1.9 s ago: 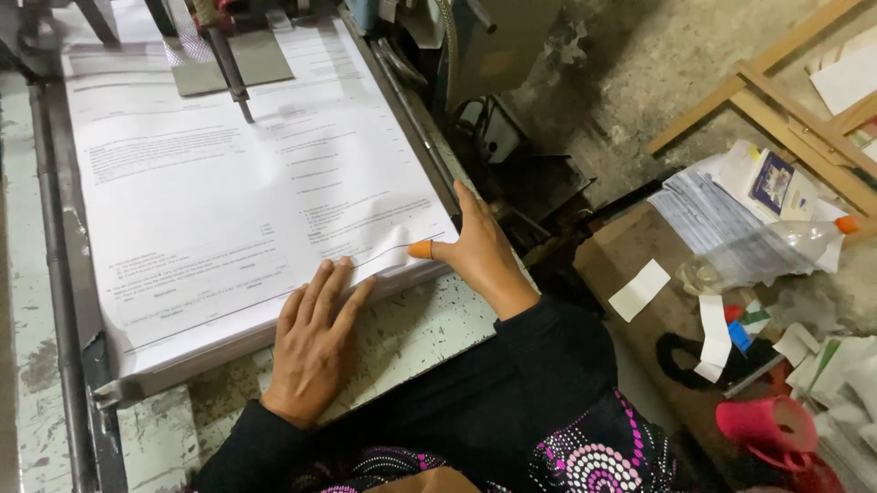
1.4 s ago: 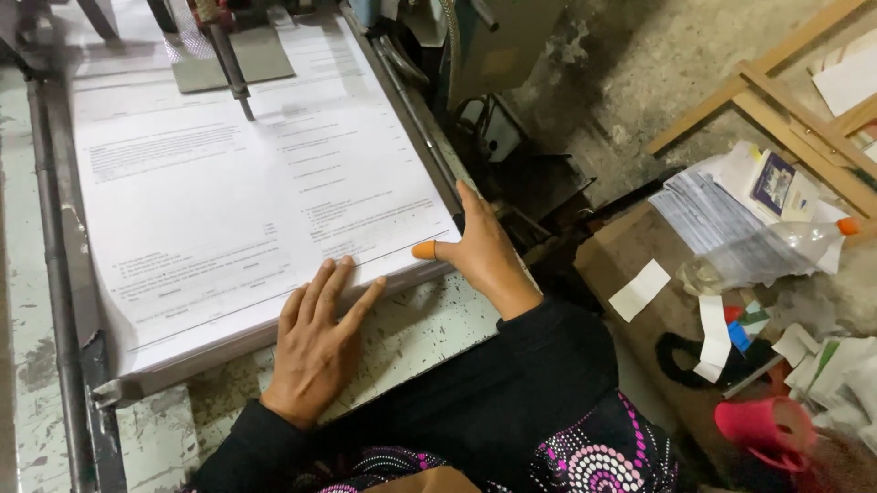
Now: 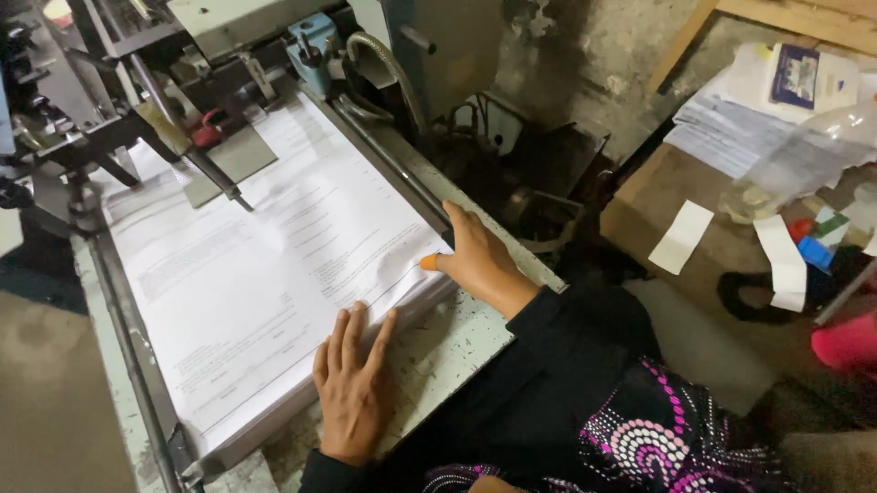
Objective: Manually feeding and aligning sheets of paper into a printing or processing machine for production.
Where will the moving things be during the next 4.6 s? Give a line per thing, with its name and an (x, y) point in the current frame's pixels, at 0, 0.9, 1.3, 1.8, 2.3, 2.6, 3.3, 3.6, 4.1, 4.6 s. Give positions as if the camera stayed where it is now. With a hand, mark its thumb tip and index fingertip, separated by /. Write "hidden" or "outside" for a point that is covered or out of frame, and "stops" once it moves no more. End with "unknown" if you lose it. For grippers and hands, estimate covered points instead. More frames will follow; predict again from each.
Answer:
right hand: (425, 262)/(448, 203) (423, 271)/(445, 202) (423, 275)/(449, 204) (430, 277)/(447, 205) (420, 275)/(446, 203) (432, 278)/(450, 205) (424, 278)/(447, 205) stops

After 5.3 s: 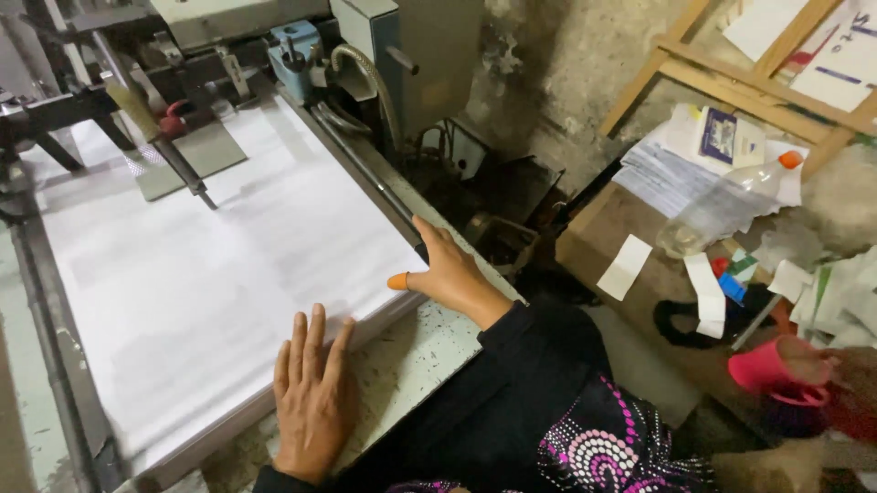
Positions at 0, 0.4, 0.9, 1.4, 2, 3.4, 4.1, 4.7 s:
printed white paper sheets: (222, 268) (222, 270) (261, 251) (278, 247) (213, 265) (215, 272) (225, 273) (230, 268)
left hand: (333, 380)/(348, 323) (331, 380)/(352, 326) (324, 373)/(356, 317) (341, 361)/(358, 318) (342, 370)/(347, 325) stops

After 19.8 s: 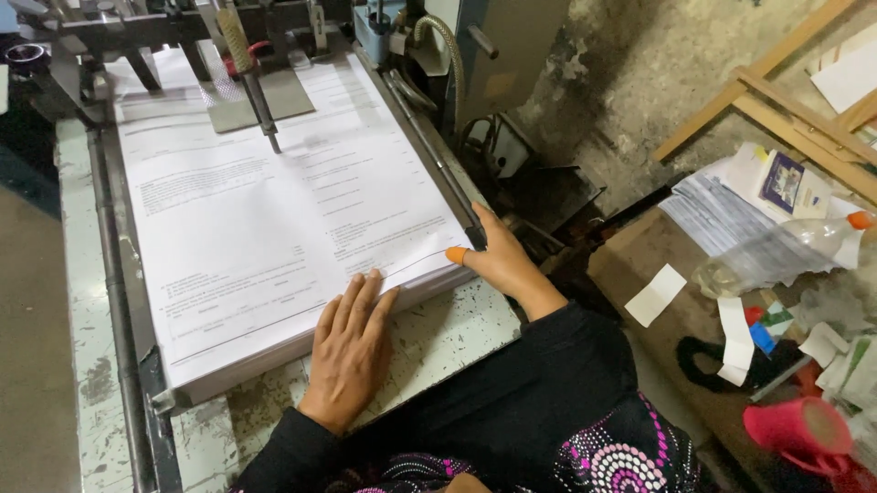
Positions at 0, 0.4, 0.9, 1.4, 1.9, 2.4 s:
left hand: (377, 331)/(392, 288) (365, 335)/(389, 284) (365, 339)/(400, 290) (371, 334)/(394, 287) (362, 341)/(392, 284) (366, 342)/(394, 288)

